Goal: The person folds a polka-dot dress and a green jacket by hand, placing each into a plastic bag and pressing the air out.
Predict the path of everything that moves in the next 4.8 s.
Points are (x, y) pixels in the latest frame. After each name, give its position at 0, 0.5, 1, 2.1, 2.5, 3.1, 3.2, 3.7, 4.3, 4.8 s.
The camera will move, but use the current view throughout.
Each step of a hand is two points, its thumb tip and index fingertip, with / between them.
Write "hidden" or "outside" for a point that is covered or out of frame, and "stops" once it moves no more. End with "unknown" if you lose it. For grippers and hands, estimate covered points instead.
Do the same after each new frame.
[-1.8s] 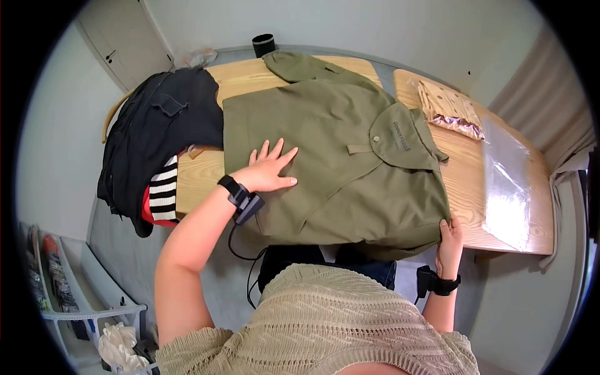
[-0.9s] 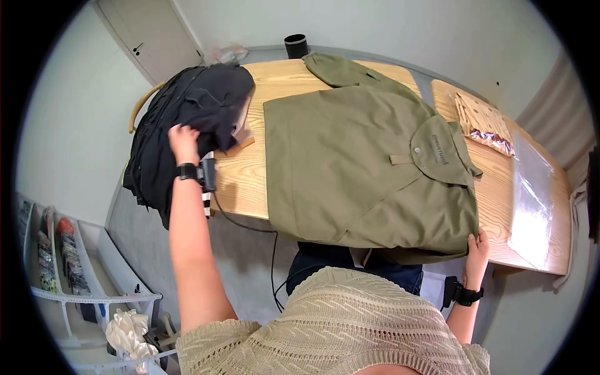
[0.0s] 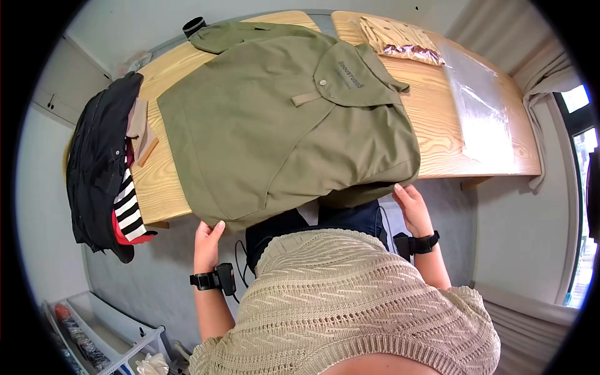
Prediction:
olive green jacket: (286, 122) (272, 130) (271, 131) (274, 119) (278, 108) (281, 110) (284, 105) (308, 105) (311, 114) (309, 114)
left hand: (220, 220)/(219, 208) (180, 229)/(173, 217) (156, 224)/(158, 215) (173, 187)/(167, 175) (180, 187)/(169, 174) (205, 184)/(199, 166) (196, 171)/(191, 153) (275, 37)/(285, 24) (273, 30)/(270, 25) (252, 17)/(261, 10)
right hand: (398, 184)/(393, 180) (372, 206)/(366, 198) (403, 158)/(385, 155) (353, 155)/(363, 164) (395, 116)/(392, 112) (388, 142)/(396, 145) (391, 144)/(397, 142) (412, 140)/(406, 146) (408, 142)/(410, 146) (401, 153)/(403, 142)

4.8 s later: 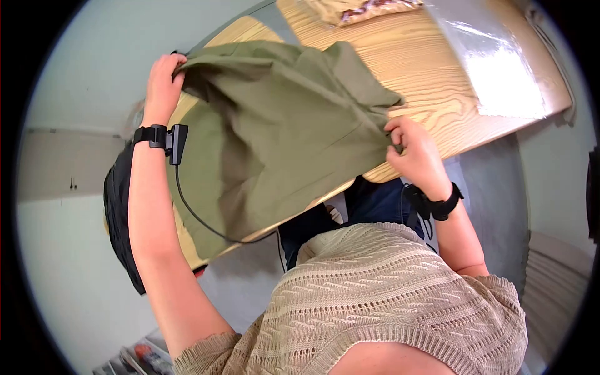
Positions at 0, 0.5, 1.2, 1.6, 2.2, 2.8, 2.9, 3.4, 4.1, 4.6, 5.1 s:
olive green jacket: (281, 136) (265, 143) (250, 154) (238, 155) (269, 134) (267, 135) (267, 135) (255, 153) (279, 135) (254, 158) (269, 146)
left hand: (179, 71)/(182, 60) (199, 235)/(198, 224) (205, 240)/(204, 226) (149, 233)/(140, 216) (167, 151)/(163, 141) (173, 150)/(167, 143) (173, 150)/(166, 145) (158, 192)/(154, 187) (156, 199)/(160, 186) (143, 184)/(133, 163) (224, 217)/(228, 206)

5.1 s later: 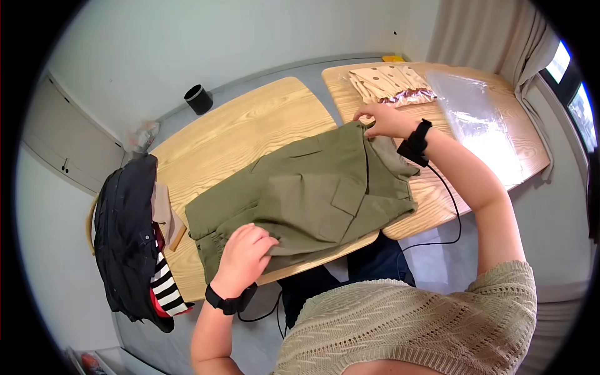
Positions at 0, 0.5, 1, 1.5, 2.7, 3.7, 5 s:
olive green jacket: (305, 199) (299, 201) (299, 202) (301, 202) (283, 229) (270, 233) (284, 198)
left hand: (264, 251)/(274, 241) (256, 287)/(238, 266) (197, 210)/(190, 199) (204, 209)/(190, 193) (202, 291)/(216, 293) (210, 303)/(216, 294) (271, 243)/(258, 214)
right hand: (369, 132)/(356, 120) (361, 128)/(354, 124) (355, 123)/(357, 120) (352, 123)/(358, 119) (251, 286)/(237, 263) (258, 256)/(250, 229) (282, 225)/(267, 237)

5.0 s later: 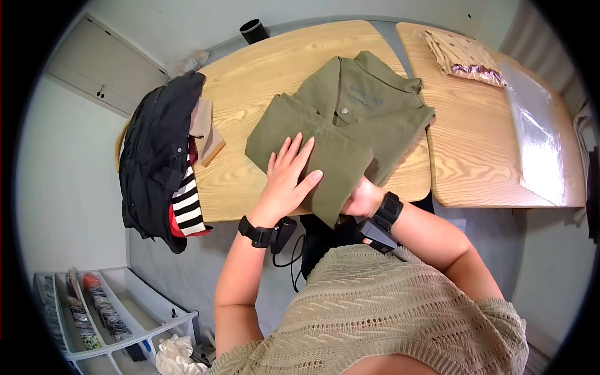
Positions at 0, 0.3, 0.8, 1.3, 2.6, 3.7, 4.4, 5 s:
olive green jacket: (339, 131) (344, 136) (345, 138) (355, 151) (352, 139) (335, 114) (354, 146) (358, 135)
left hand: (319, 171)/(311, 138) (334, 179)/(330, 144) (339, 189)/(333, 153) (261, 202)/(285, 167) (294, 129)/(296, 135) (276, 116)/(279, 110) (339, 189)/(336, 154) (338, 197)/(337, 164)
right hand: (334, 155)/(315, 164) (363, 189)/(354, 188) (389, 200)/(357, 180) (405, 193)/(390, 173) (410, 133)/(399, 137) (412, 97)/(403, 87) (375, 171)/(371, 141) (503, 137)/(509, 128)

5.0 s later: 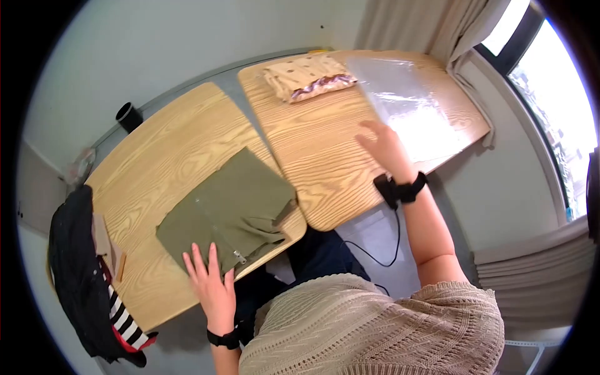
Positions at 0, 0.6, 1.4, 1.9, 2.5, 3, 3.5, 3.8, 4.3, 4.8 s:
olive green jacket: (228, 214) (228, 214) (228, 214) (228, 214) (228, 214) (228, 214) (220, 205) (220, 201) (308, 154) (320, 168)
clear plastic bag: (405, 105) (405, 103) (406, 106) (403, 105) (213, 208) (206, 261) (171, 267) (177, 250) (186, 220) (184, 201)
left hand: (227, 270)/(211, 244) (230, 254)/(213, 229) unknown
right hand: (357, 137)/(363, 124) (394, 128)/(401, 129) (403, 116)/(405, 125) (401, 95)/(397, 89) (213, 285)/(219, 285) (290, 200)/(286, 197) (256, 190)/(244, 206) (236, 195)/(236, 197) (341, 148)/(322, 143) (349, 158)/(343, 152)

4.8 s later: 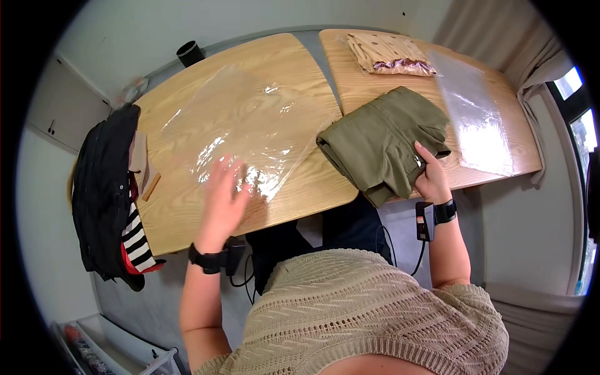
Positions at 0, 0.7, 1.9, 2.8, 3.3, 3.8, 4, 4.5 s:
olive green jacket: (384, 142) (372, 155) (308, 144) (303, 134) (302, 144) (300, 137) (298, 132) (301, 131)
clear plastic bag: (246, 131) (243, 138) (212, 138) (210, 139) (210, 138) (203, 142) (200, 146) (201, 148)
left hand: (241, 182)/(235, 159) (253, 194)/(246, 170) (241, 196)/(246, 162) (248, 197)/(236, 165) (244, 198)/(234, 169) (247, 197)/(235, 170) (249, 191)/(233, 166) (252, 194)/(241, 168)
right hand: (417, 141)/(412, 134) (415, 160)/(399, 149) (333, 129)/(314, 135) (311, 160)/(298, 158) (325, 176)/(330, 145) (288, 185)/(258, 168) (285, 177)/(253, 155) (286, 181)/(255, 167)

